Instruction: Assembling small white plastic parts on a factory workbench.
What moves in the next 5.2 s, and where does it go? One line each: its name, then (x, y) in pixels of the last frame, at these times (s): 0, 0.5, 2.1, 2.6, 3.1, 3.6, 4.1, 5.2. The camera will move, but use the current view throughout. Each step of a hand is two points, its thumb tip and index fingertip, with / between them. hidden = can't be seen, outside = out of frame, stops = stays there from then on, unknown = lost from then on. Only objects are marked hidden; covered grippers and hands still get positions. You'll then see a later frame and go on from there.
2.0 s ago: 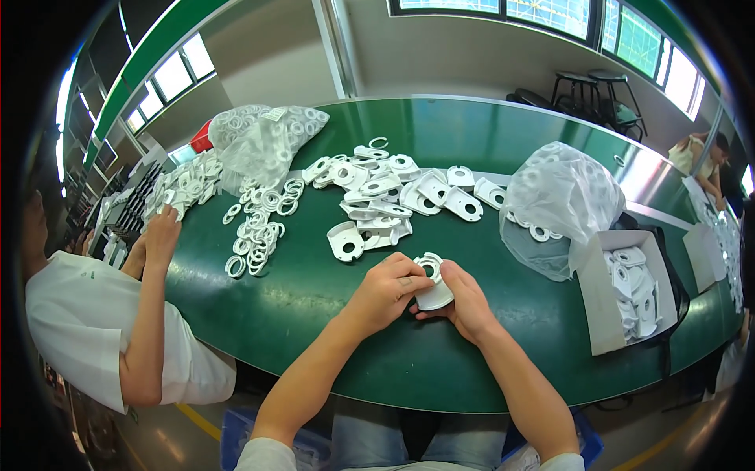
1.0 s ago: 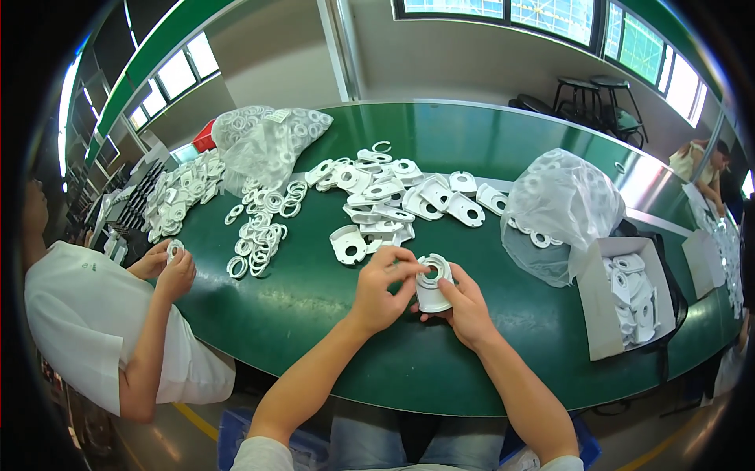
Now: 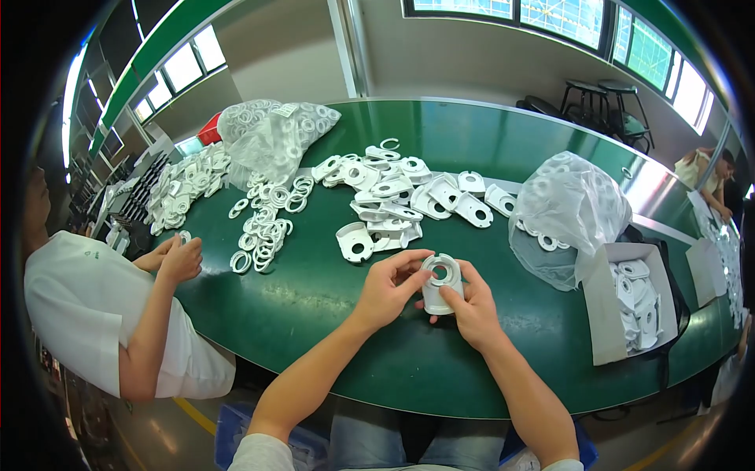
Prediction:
left hand: (429, 275)/(433, 254) (421, 266)/(427, 262) (429, 282)/(438, 258) (421, 278)/(433, 265) (432, 287)/(436, 259) (426, 276)/(432, 271) (432, 281)/(442, 269) (434, 288)/(443, 264)
right hand: (441, 288)/(438, 264) (439, 290)/(433, 267) (456, 271)/(438, 281) (452, 284)/(437, 273) (450, 287)/(440, 267) (445, 287)/(432, 278) (456, 278)/(445, 285) (439, 294)/(442, 278)

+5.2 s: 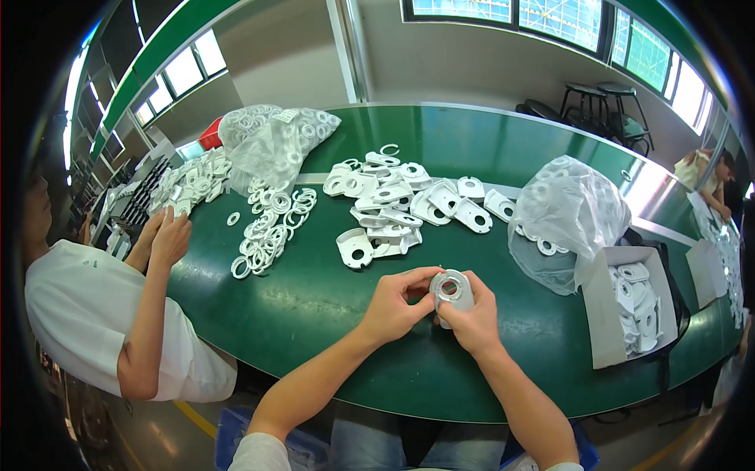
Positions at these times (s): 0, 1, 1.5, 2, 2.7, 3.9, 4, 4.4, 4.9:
white plastic bracket with ring: (452, 293) (451, 303) (454, 305) (446, 294) (598, 270) hidden hidden hidden hidden
white plastic bracket: (355, 248) (355, 248) (355, 248) (355, 248) (355, 248) (450, 293) (447, 291) (451, 296) (453, 300)
white plastic round ring: hidden hidden hidden hidden hidden (490, 276) (464, 298) (478, 289) (460, 295)
left hand: (434, 294)/(442, 269) (440, 292)/(442, 280) (443, 294)/(445, 284) (433, 280)/(434, 266) (353, 237)/(343, 225) (438, 289)/(437, 271) (437, 288)/(433, 272) (436, 297)/(435, 280) (429, 301)/(439, 296)
right hand: (439, 300)/(442, 284) (453, 290)/(449, 284) (454, 289)/(450, 286) (453, 283)/(452, 266) (603, 283)/(611, 266) (502, 273)/(496, 277) (477, 283)/(468, 290) (486, 277)/(476, 277) (478, 287)/(470, 285)

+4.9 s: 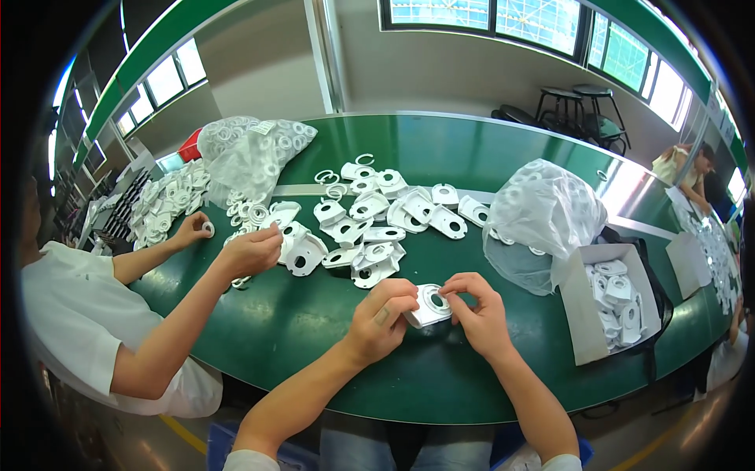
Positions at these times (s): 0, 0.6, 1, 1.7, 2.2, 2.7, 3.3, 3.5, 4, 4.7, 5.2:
white plastic bracket: (429, 305) (448, 298) (433, 321) (425, 318) (450, 316) (430, 306) (428, 302) (429, 302) (430, 306) (426, 305) (433, 307)
white plastic round ring: (436, 300) (458, 288) (439, 308) (432, 304) (446, 304) (431, 295) (430, 289) (430, 288) (433, 292) (424, 292) (431, 295)
white C-shaped plastic clip: hidden hidden hidden (252, 252) (252, 252) (394, 258) (430, 279) (430, 281) (433, 285) (425, 285) hidden
left hand: (406, 308)/(414, 302) (351, 261)/(359, 249) (268, 266)/(262, 261) (256, 242)/(251, 240) (258, 237)/(257, 234) (379, 264)/(381, 265) (418, 294)/(419, 295) (419, 297)/(420, 296) (418, 299)/(414, 283) (407, 288)/(414, 285) (418, 294)/(426, 289)
right hand: (454, 291)/(446, 290) (466, 289)/(460, 279) (446, 300)/(437, 296) (441, 312)/(435, 302) (455, 289)/(445, 293) (440, 309)/(437, 284) (438, 310)/(436, 280) (438, 309)/(436, 280) (432, 307)/(436, 278) (429, 306)/(424, 287) (443, 288)/(427, 296)

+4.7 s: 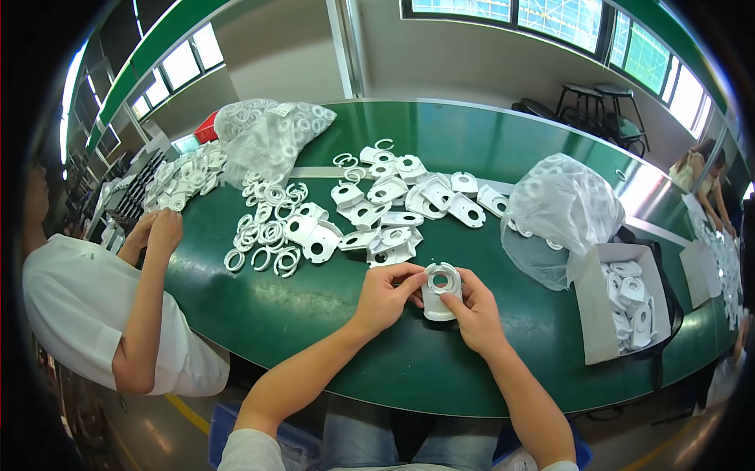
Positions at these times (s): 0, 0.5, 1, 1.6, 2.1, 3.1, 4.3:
white plastic bracket: (441, 293) (449, 295) (437, 310) (441, 296) (445, 302) hidden hidden
white plastic round ring: (440, 280) (446, 283) (434, 301) (438, 285) (439, 292) hidden hidden
white plastic bracket: hidden hidden hidden hidden hidden (395, 234) (440, 289)
left hand: (423, 275)/(430, 272) (434, 281)/(442, 277) (429, 287)/(435, 282) (432, 306)/(445, 274) (428, 285)/(440, 277) (388, 246)/(379, 224) (435, 286)/(440, 274)
right hand: (443, 294)/(440, 275) (459, 276)/(442, 284) (443, 288)/(433, 304) (446, 299)/(433, 285) (446, 309)/(437, 285) (538, 263)/(540, 251) (455, 293)/(455, 283)

